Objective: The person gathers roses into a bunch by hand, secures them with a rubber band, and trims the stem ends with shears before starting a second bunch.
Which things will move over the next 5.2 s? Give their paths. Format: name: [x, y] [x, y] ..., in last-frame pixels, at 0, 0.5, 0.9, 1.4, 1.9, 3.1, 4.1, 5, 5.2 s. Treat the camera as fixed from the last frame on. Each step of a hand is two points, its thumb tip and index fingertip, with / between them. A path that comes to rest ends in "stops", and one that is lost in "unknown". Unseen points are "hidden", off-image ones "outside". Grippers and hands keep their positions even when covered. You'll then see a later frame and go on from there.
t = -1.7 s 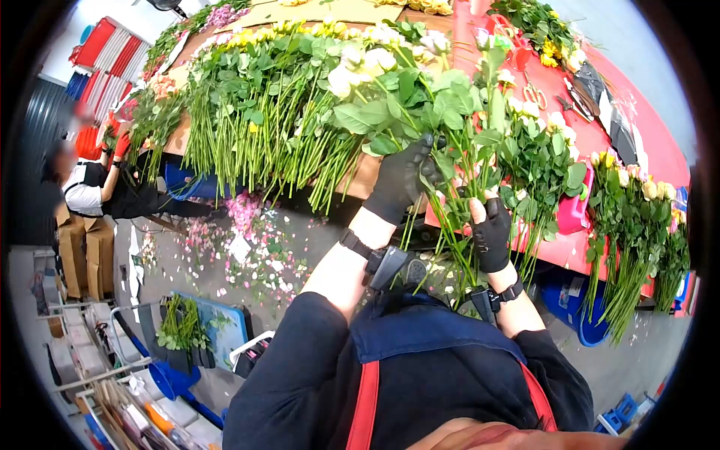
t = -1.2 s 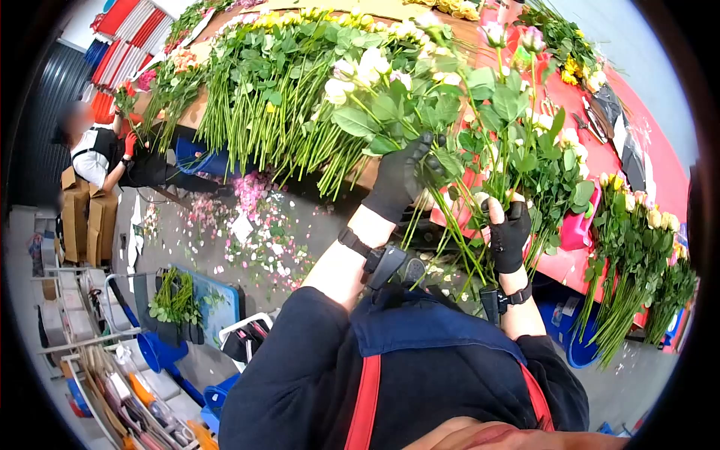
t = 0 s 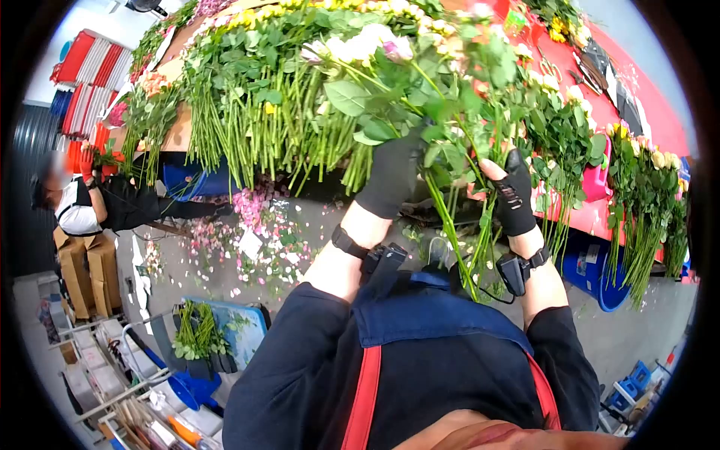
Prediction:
mixed-colour rose bunch: [403, 107] [301, 99] [292, 90] [289, 82] [302, 79] [332, 93] [320, 156] [223, 109] [232, 105]
left hand: [432, 145]/[434, 127] [310, 127]/[325, 124] [299, 127]/[314, 120] [309, 116]/[319, 103] [311, 91]/[322, 87] [363, 126]/[372, 117] [311, 178]/[333, 163] [233, 108]/[248, 113] [240, 108]/[254, 113]
right hand: [483, 162]/[487, 145] [350, 129]/[360, 121] [321, 125]/[327, 119] [334, 142]/[347, 130] [393, 146]/[404, 144] [426, 151]/[438, 128] [333, 203]/[334, 178] [334, 110]/[345, 115] [347, 99]/[357, 103]

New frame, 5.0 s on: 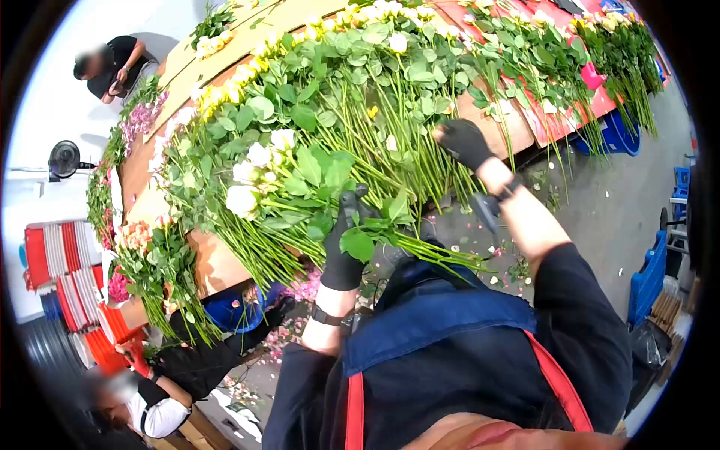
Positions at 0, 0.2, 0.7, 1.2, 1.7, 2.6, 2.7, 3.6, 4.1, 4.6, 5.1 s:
mixed-colour rose bunch: [326, 205] [328, 193] [342, 174] [361, 165] [315, 217] [242, 269] [234, 273] [257, 265] [253, 270] [252, 267] [255, 258]
left hand: [345, 195]/[365, 191] [346, 191]/[363, 188] [362, 173]/[377, 175] [399, 167]/[405, 163] [372, 231]/[379, 212] [254, 276]/[263, 263] [248, 279]/[256, 263] [277, 277]/[286, 254] [273, 280]/[283, 258] [274, 279]/[285, 256] [279, 280]/[292, 256]
right hand: [437, 138]/[444, 137] [420, 121]/[426, 120] [453, 96]/[462, 100] [472, 143]/[472, 134] [422, 248]/[402, 232] [311, 146]/[318, 144] [309, 153]/[317, 152] [323, 168]/[335, 164] [331, 151]/[339, 145] [321, 170]/[326, 162] [321, 169]/[326, 163]

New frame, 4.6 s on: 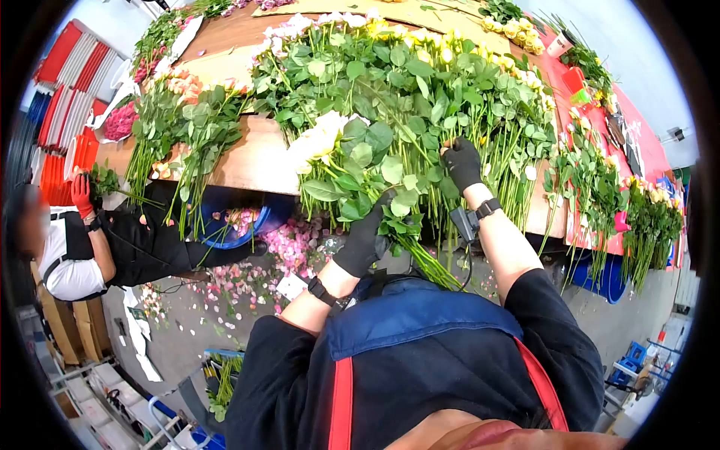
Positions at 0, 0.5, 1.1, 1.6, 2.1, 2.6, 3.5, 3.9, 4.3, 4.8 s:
mixed-colour rose bunch: [360, 178] [366, 172] [363, 193] [309, 219] [241, 219] [245, 203] [309, 206] [440, 251] [537, 327] [548, 375]
left hand: [382, 201]/[398, 189] [384, 205]/[398, 194] [395, 237]/[405, 222] [333, 250]/[335, 221] [274, 248]/[269, 228] [266, 233]/[274, 221] [314, 237]/[329, 223] [435, 286]/[447, 284] [514, 362]/[521, 354] [551, 363]/[551, 366]
right hand: [441, 149]/[446, 147] [469, 148]/[469, 148] [414, 255]/[411, 243] [352, 262]/[346, 237] [337, 112]/[357, 111] [337, 115]/[354, 113] [381, 278]/[381, 271] [468, 332]/[468, 322] [515, 365]/[524, 354] [546, 378]/[553, 371]

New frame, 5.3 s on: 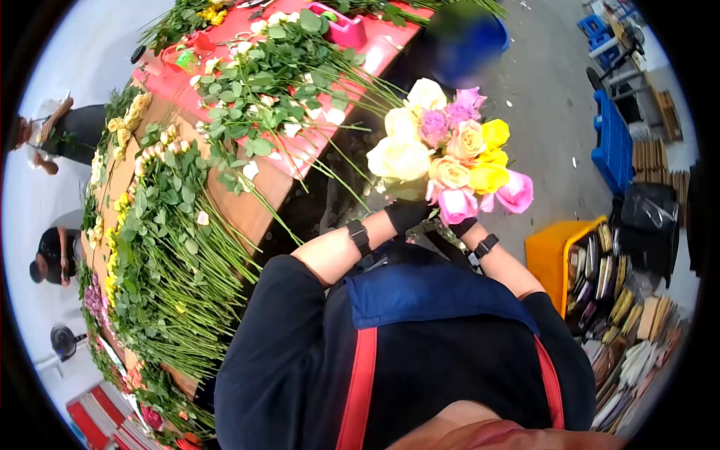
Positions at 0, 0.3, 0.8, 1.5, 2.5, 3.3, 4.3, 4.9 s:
mixed-colour rose bunch: [448, 163] [440, 122] [366, 72] [341, 92] [341, 74] [334, 73] [357, 79] outside
left hand: [443, 192]/[451, 187] [429, 149]/[437, 141] [394, 72]/[392, 65] [384, 48]/[374, 47] [373, 29]/[361, 38] [371, 20]/[353, 25] [407, 27]/[395, 27] outside
right hand: [438, 187]/[440, 167] [424, 147]/[421, 128] [397, 94]/[384, 84] [372, 10]/[372, 16] [370, 7]/[371, 10] [374, 28]/[373, 30] [407, 31]/[404, 36] [434, 3]/outside

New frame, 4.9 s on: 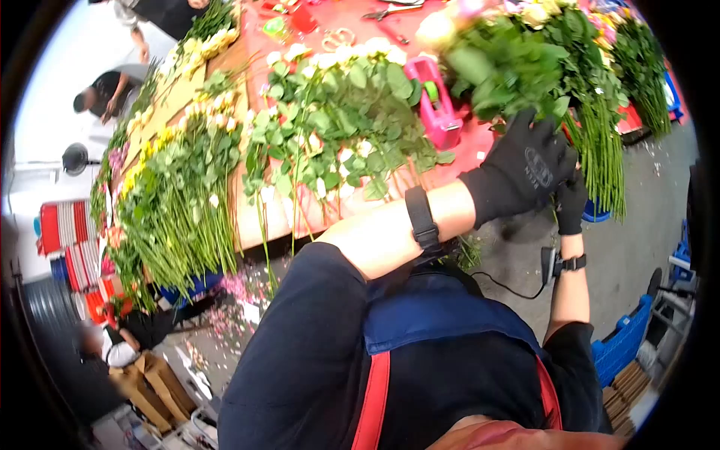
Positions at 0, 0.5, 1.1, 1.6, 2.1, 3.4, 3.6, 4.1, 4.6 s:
white and pink rose bunch: hidden hidden [364, 113] [248, 211] [216, 280] [224, 254] [219, 260] [217, 263] [216, 267]
left hand: [547, 177]/[557, 162] [309, 172]/[296, 166] [323, 185]/[329, 176] [254, 255]/[262, 244] [215, 293]/[227, 285] [228, 260]/[235, 250] [227, 269]/[226, 257] [225, 272]/[233, 263] [219, 264]/[228, 253]
right hand: [554, 173]/[568, 155] [427, 179]/[440, 173] [396, 215]/[399, 209] [313, 289]/[317, 285] [252, 314]/[269, 310] [280, 283]/[284, 281] [280, 287]/[280, 284] [257, 287]/[257, 280] [279, 228]/[284, 224]

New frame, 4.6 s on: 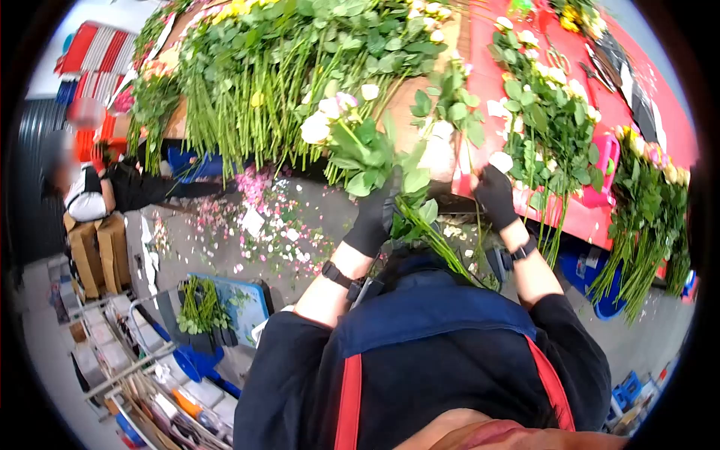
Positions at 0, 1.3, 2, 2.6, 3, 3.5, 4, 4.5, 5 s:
white and pink rose bunch: [380, 174] [307, 190] [217, 140] [236, 118] [249, 108] [245, 114] [219, 140] [192, 138] [179, 138]
left hand: [397, 175]/[409, 169] [319, 190]/[340, 194] [227, 142]/[239, 151] [248, 122]/[262, 131] [253, 117]/[276, 112] [255, 145]/[268, 132] [235, 143]/[247, 142] [202, 144]/[210, 148] [185, 143]/[190, 146]
right hand: [472, 179]/[477, 179] [480, 170]/[481, 165] [393, 104]/[389, 88] [424, 114]/[425, 115] [319, 171]/[323, 169] [272, 150]/[275, 144] [304, 78]/[322, 87] [303, 69]/[319, 67] [296, 61]/[308, 63]

